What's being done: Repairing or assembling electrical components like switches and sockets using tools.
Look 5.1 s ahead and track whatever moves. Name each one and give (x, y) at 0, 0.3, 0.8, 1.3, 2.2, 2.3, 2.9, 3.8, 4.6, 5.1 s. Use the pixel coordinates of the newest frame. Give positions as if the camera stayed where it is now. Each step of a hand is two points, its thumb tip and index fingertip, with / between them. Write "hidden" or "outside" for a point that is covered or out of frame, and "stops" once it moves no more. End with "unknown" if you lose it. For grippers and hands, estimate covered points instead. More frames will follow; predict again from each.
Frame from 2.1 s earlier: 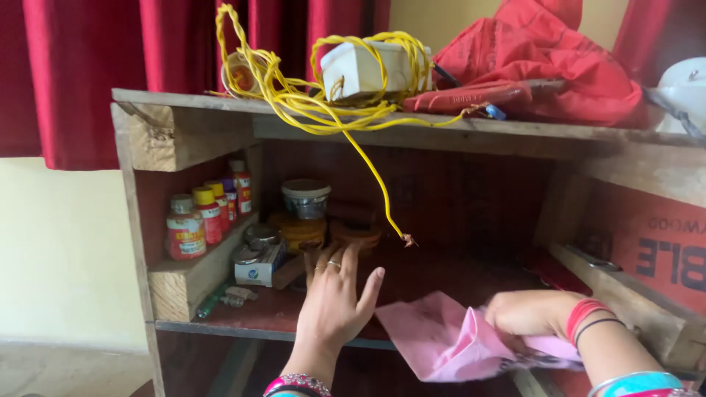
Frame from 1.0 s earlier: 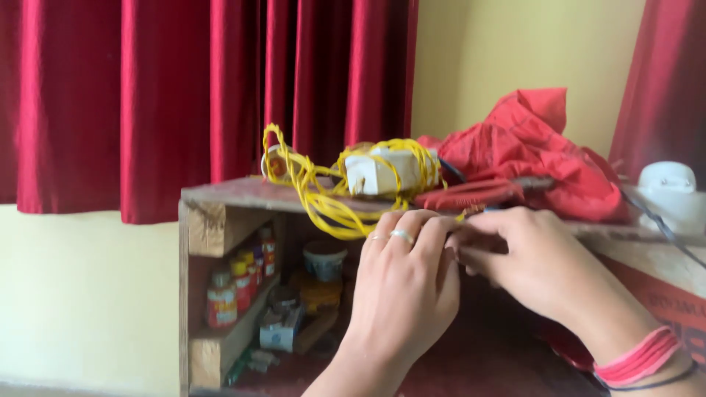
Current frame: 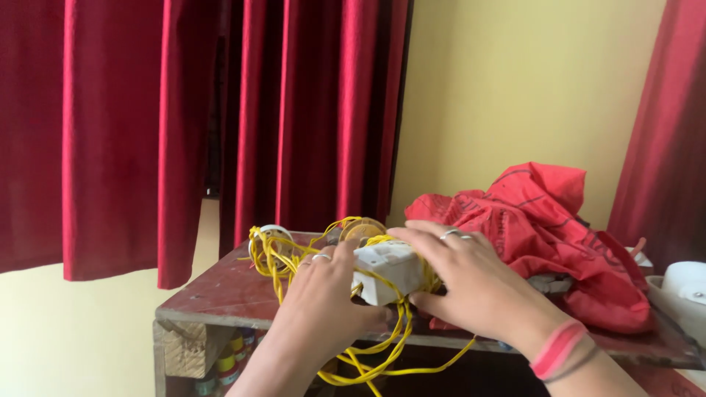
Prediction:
white switch socket box with yellow cord: (386, 271) (380, 269) (412, 232) (446, 251) (521, 304) (535, 317) (538, 340) (531, 337) (484, 299) (488, 299)
left hand: (382, 316)/(351, 238) (375, 301)/(356, 249) (361, 223)/(347, 227) (415, 263)/(392, 238) (400, 273)/(422, 259) (445, 321)/(439, 277) (343, 269)/(265, 210) (361, 260)/(296, 201) (352, 212)/(349, 205) (343, 186)/(344, 187)
right hand: (415, 294)/(396, 231) (409, 276)/(382, 241) (415, 268)/(407, 213) (430, 281)/(519, 195) (571, 298)/(541, 262) (585, 309)/(555, 251) (584, 345)/(536, 257) (568, 348)/(523, 264) (513, 266)/(481, 239) (520, 270)/(490, 246)

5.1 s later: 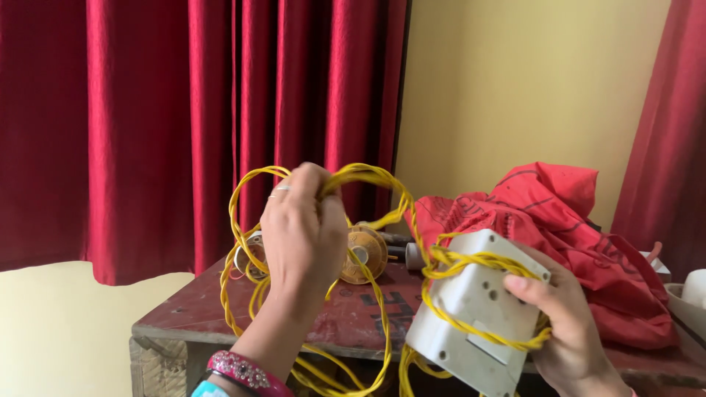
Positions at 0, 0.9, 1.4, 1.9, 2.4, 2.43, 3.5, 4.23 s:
white switch socket box with yellow cord: (479, 312) (577, 345) outside outside outside outside outside outside
left hand: (323, 192)/(325, 193) (342, 372)/(344, 343) outside outside outside outside outside outside
right hand: (514, 281)/(483, 255) (668, 302)/(610, 266) outside outside outside outside outside outside

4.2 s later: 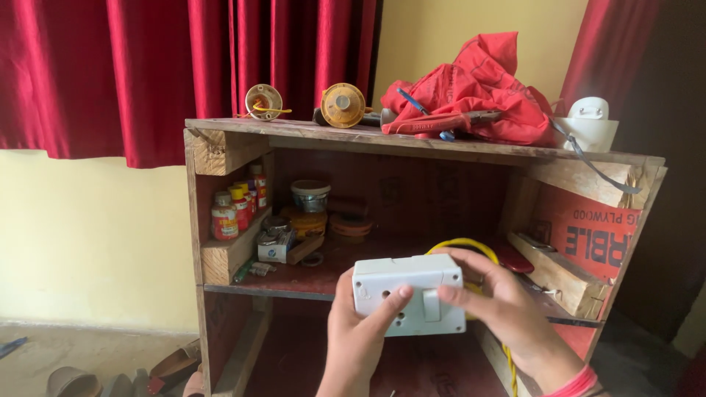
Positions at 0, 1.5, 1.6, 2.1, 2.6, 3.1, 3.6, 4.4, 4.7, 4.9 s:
white switch socket box with yellow cord: (408, 296) (551, 161) (501, 191) (421, 210) (445, 252) (436, 285) (471, 224) (467, 219) (456, 240) (458, 278)
right hand: (443, 296)/(435, 257) (580, 179)/(549, 168) (532, 202)/(519, 183) (430, 233)/(447, 207) (451, 280)/(460, 225) (469, 317)/(450, 261) (480, 242)/(509, 196) (506, 233)/(481, 218) (473, 255)/(494, 204) (464, 288)/(463, 228)

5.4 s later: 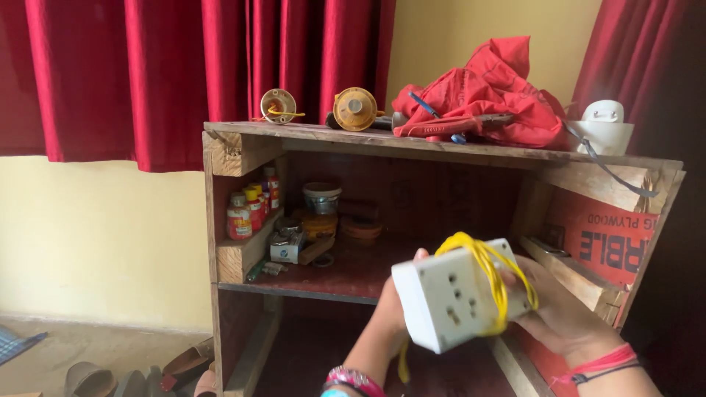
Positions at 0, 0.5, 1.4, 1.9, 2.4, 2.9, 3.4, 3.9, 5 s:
white switch socket box with yellow cord: (461, 294) (491, 240) (467, 294) (463, 328) (454, 263) (472, 261) (466, 304) (457, 332) (469, 270)
left hand: (428, 259)/(445, 289) (475, 318)/(480, 324) (436, 303)/(407, 300) (443, 246)/(430, 267) (440, 300)/(452, 324) (458, 319)/(460, 312) (450, 321)/(427, 292) (449, 253)/(439, 277) (439, 349)/(434, 316)
right hand: (501, 278)/(472, 274) (507, 242)/(516, 236) (476, 296)/(488, 250) (486, 335)/(467, 281) (486, 266)/(470, 256) (480, 270)/(510, 246) (467, 307)/(475, 260) (487, 300)/(465, 277) (483, 279)/(501, 255)

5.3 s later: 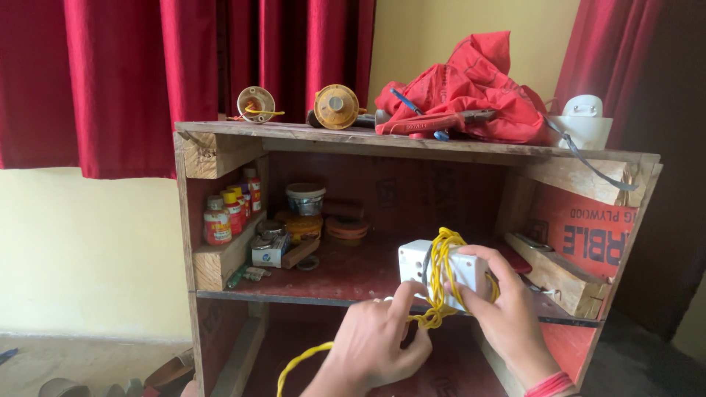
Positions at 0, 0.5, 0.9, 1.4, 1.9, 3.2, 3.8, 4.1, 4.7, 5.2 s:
white switch socket box with yellow cord: (443, 275) (444, 300) (445, 336) (436, 263) (449, 271) (431, 303) (456, 282) (456, 294) (436, 338) (427, 297)
left hand: (418, 325)/(416, 293) (412, 301)/(393, 281) (429, 294)/(402, 297) (415, 317)/(445, 348) (407, 352)/(397, 348) (400, 313)/(409, 309) (427, 360)/(425, 353) (418, 357)/(427, 343) (432, 262)/(411, 274) (387, 289)/(406, 297)
right hand: (456, 284)/(464, 253) (462, 294)/(448, 258) (474, 303)/(443, 291) (478, 266)/(462, 251) (467, 289)/(481, 254) (472, 294)/(451, 280) (475, 294)/(480, 260) (473, 304)/(471, 265) (467, 331)/(451, 297) (472, 297)/(454, 272)

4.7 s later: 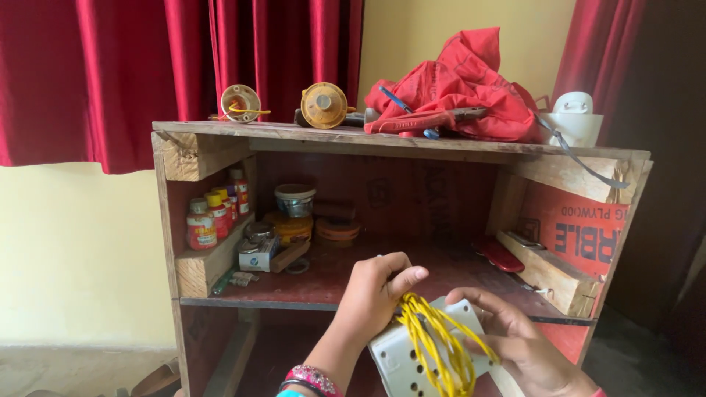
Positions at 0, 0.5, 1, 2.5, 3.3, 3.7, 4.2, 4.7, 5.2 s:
white switch socket box with yellow cord: (432, 350) (423, 306) (464, 277) (443, 357) (458, 291) (475, 287) (483, 293) (497, 311) (446, 276)
left hand: (428, 272)/(406, 283) (382, 297)/(401, 306) (438, 388)/(429, 384) (447, 293)/(425, 279) (446, 351)/(444, 349) (412, 378)/(430, 349) (407, 335)/(403, 351) (346, 280)/(344, 297) (437, 340)/(394, 272)
right hand: (464, 342)/(447, 306) (469, 306)/(450, 281) (477, 299)/(503, 274) (463, 353)/(461, 315) (495, 292)/(483, 280) (489, 294)/(505, 279) (479, 302)/(518, 288) (487, 324)/(523, 312) (453, 291)/(488, 269)

